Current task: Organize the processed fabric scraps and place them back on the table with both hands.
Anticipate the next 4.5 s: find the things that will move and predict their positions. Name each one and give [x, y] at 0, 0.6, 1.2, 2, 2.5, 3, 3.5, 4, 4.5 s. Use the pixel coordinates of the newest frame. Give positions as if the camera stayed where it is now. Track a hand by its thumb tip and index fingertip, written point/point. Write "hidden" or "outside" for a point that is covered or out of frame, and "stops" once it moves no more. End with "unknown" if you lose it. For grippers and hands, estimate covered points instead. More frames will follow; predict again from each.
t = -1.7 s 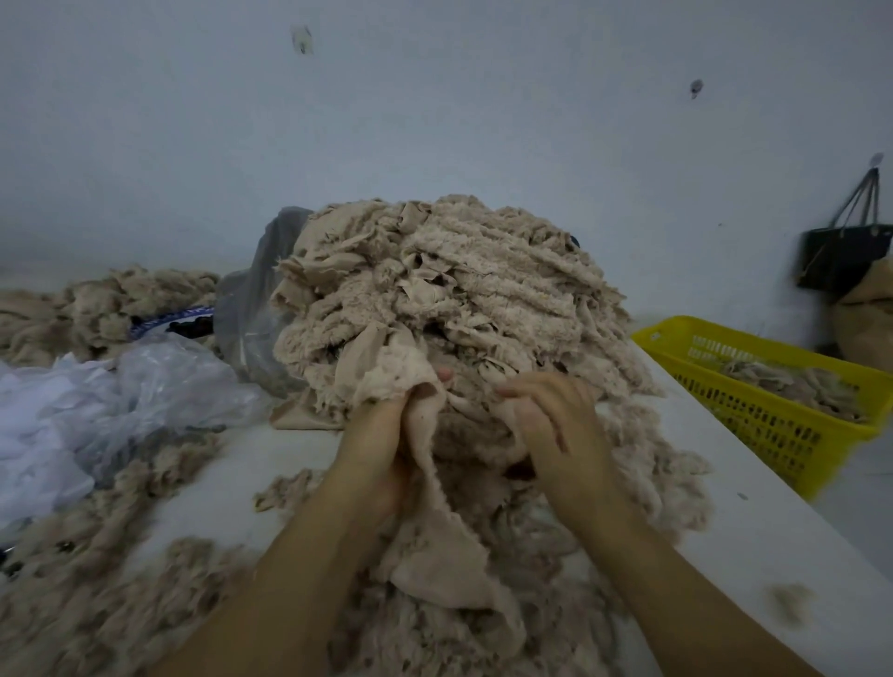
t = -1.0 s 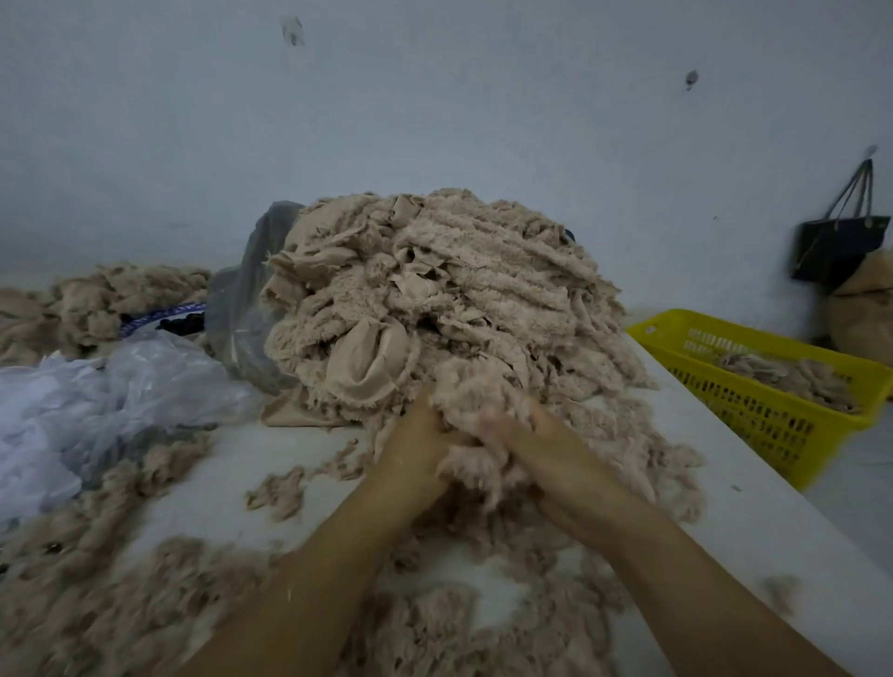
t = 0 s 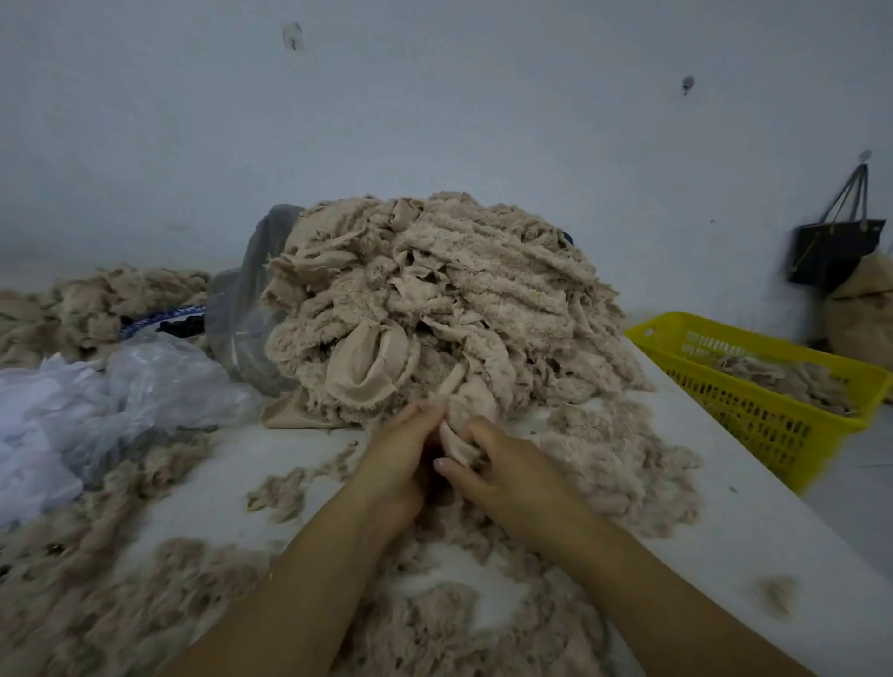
beige fabric scrap: [463, 416] [450, 448] [474, 388] [464, 402] [465, 415] [451, 416] [471, 459] [496, 445] [486, 440]
left hand: [446, 397]/[464, 410] [451, 379]/[475, 394] [397, 375]/[406, 384] [374, 365]/[398, 358] [376, 371]/[403, 365] [428, 373]/[445, 378] [464, 376]/[485, 413] [469, 381]/[473, 384] [437, 386]/[450, 395]
right hand: [434, 458]/[459, 463] [478, 405]/[477, 445] [591, 377]/[595, 406] [551, 424]/[558, 426] [574, 418]/[557, 384] [531, 419]/[517, 413] [486, 397]/[484, 410] [546, 370]/[528, 379] [529, 375]/[519, 412]

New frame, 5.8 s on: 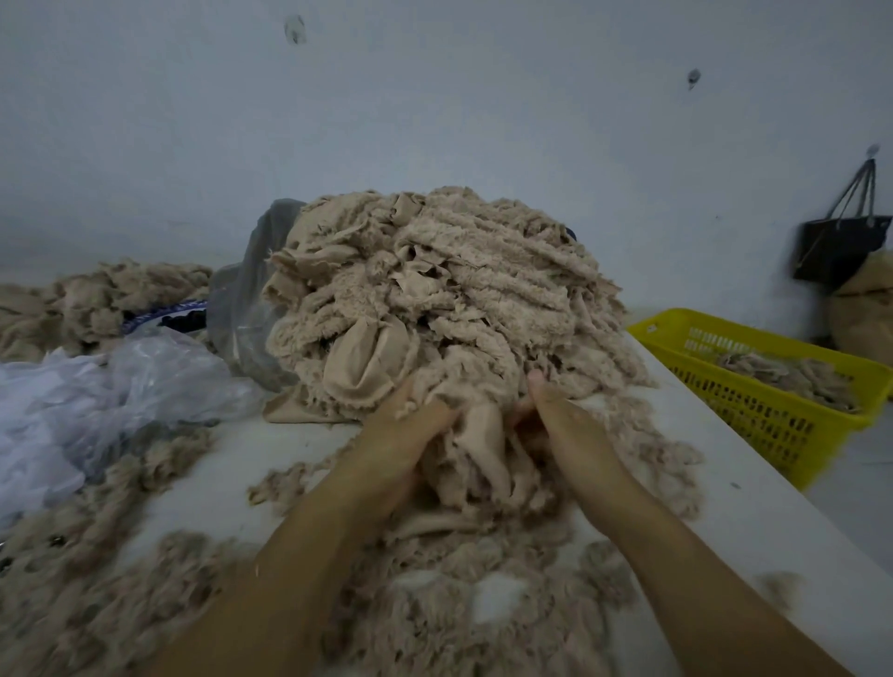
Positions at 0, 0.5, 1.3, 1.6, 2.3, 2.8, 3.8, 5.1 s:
beige fabric scrap: [481, 447] [497, 469] [457, 447] [467, 447] [475, 457] [474, 459] [466, 427] [461, 429]
left hand: [454, 409]/[473, 391] [479, 403]/[494, 401] [421, 362]/[449, 380] [422, 359]/[457, 387] [452, 415]/[434, 436] [476, 400]/[475, 420] [417, 351]/[451, 355] [375, 333]/[420, 361]
right hand: [532, 366]/[496, 418] [512, 373]/[491, 395] [492, 390]/[492, 428] [503, 390]/[518, 433] [561, 362]/[560, 391] [480, 391]/[466, 388] [528, 391]/[545, 420] [506, 370]/[502, 395]

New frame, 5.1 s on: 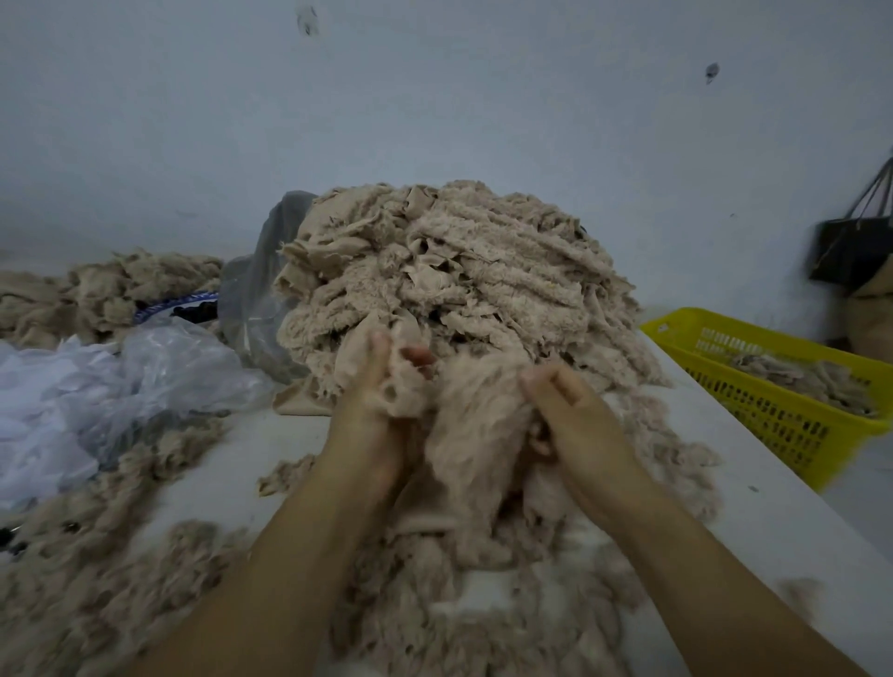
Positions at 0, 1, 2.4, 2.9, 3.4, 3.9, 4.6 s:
beige fabric scrap: [474, 426] [792, 393] hidden hidden hidden hidden hidden
beige fabric scrap: hidden [551, 462] [418, 378] [492, 429] [441, 395] [735, 323] hidden
beige fabric scrap: hidden [441, 494] [441, 494] [441, 494] [441, 494] [441, 494] [485, 443]
left hand: [388, 327]/[433, 356] [459, 393]/[466, 402] [378, 337]/[428, 338] [502, 357]/[507, 388] [445, 361]/[458, 384] [427, 398]/[421, 422] [444, 377]/[463, 382]
right hand: [521, 367]/[517, 392] [605, 353]/[589, 368] [449, 465]/[463, 455] [508, 377]/[503, 394] [551, 362]/[510, 384] [699, 349]/[648, 351] [498, 402]/[506, 448]

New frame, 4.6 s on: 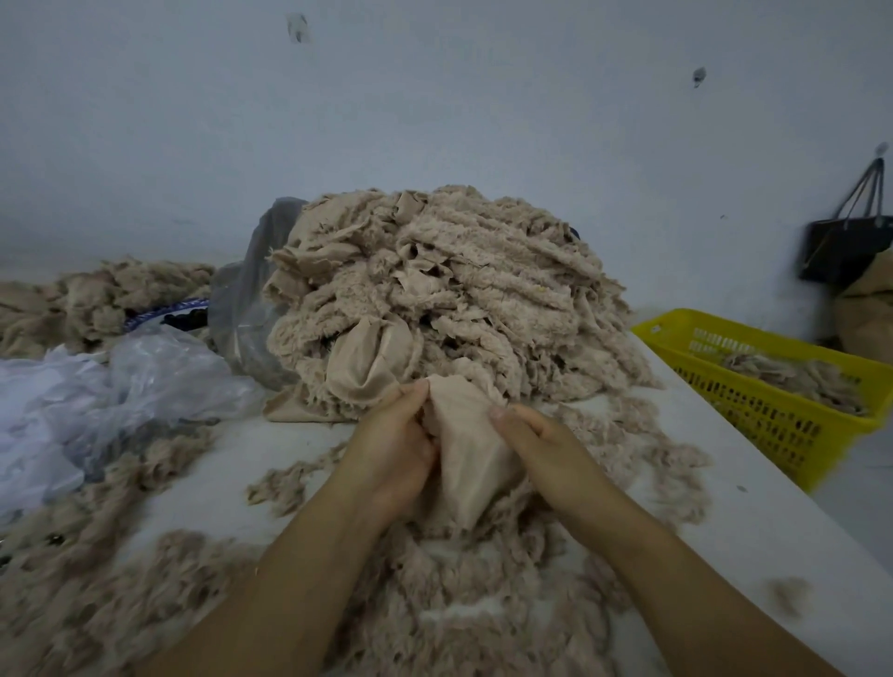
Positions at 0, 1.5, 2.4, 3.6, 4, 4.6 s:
beige fabric scrap: [470, 447] [465, 402] [438, 381] [452, 440] [454, 433] [497, 407]
left hand: [433, 381]/[452, 385] [404, 365]/[432, 368] [351, 348]/[377, 347] [453, 399]/[464, 426] [451, 407]/[457, 419] [485, 430]/[475, 378]
right hand: [486, 405]/[495, 451] [603, 377]/[614, 383] [583, 366]/[573, 371] [454, 450]/[453, 416] [511, 442]/[488, 418] [505, 401]/[499, 397]

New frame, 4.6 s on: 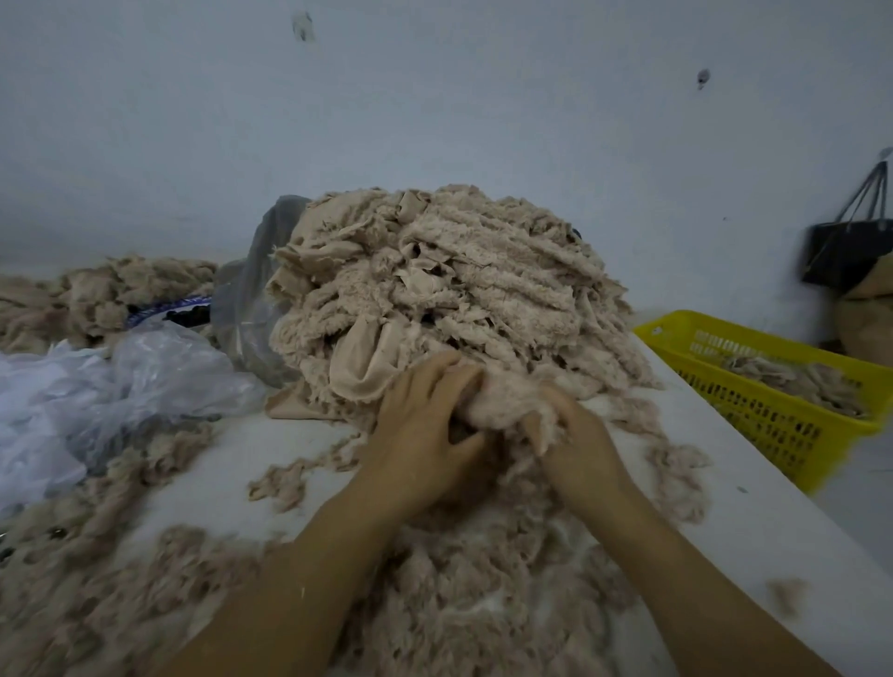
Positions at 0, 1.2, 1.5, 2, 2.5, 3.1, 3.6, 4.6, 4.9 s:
beige fabric scrap: [500, 405] [448, 389] [454, 388] [478, 398] [464, 394] [472, 415] [460, 424] [495, 426] [506, 443]
left hand: [486, 429]/[477, 377] [411, 359]/[435, 349] [405, 361]/[445, 354] [356, 351]/[391, 366] [447, 364]/[471, 372] [406, 360]/[426, 348] [427, 363]/[438, 360] [489, 392]/[507, 405] [500, 398]/[530, 411]
right hand: [507, 400]/[501, 396] [494, 400]/[488, 480] [483, 409]/[501, 385] [571, 366]/[550, 380] [494, 424]/[496, 450] [542, 367]/[523, 391] [520, 412]/[516, 426] [567, 380]/[582, 421] [569, 398]/[571, 433]

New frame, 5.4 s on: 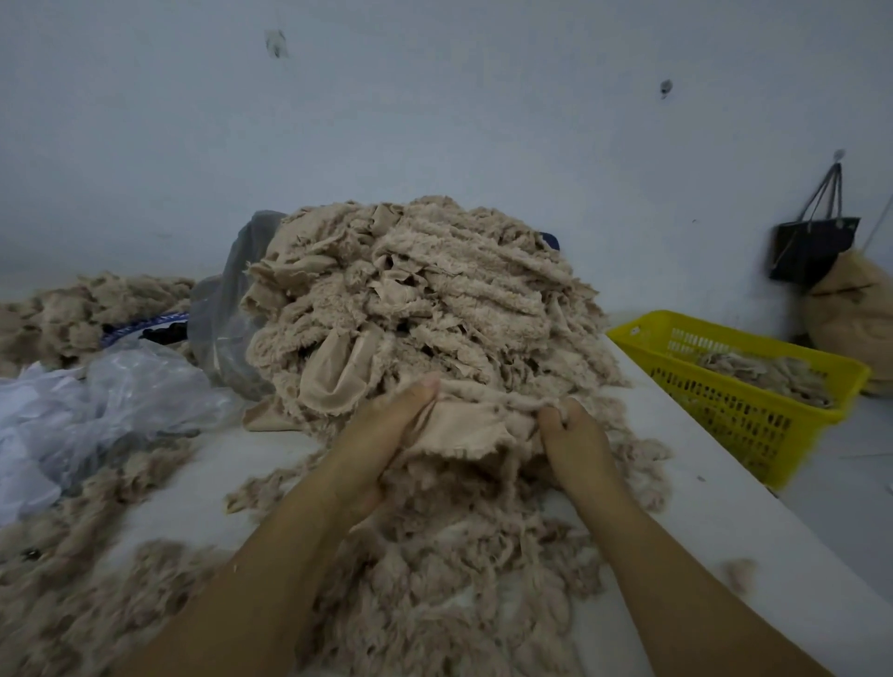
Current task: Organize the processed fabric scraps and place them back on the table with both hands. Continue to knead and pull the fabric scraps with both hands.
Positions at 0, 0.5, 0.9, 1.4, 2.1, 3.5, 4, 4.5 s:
beige fabric scrap: [472, 426] [448, 453] [456, 447] [459, 442] [426, 436] [589, 434] hidden hidden
beige fabric scrap: hidden hidden hidden hidden hidden [471, 465] [446, 425] [725, 365]
left hand: [442, 380]/[467, 400] [425, 419]/[448, 413] [463, 385]/[471, 409] [408, 357]/[436, 381] [358, 374]/[370, 394] [455, 465]/[441, 473] [445, 416]/[473, 416] [480, 447]/[487, 415]
right hand: [544, 405]/[541, 426] [457, 428]/[458, 439] [471, 392]/[477, 428] [516, 403]/[527, 438] [467, 403]/[482, 446] [483, 445]/[497, 429] [438, 413]/[439, 385] [609, 353]/[578, 367]

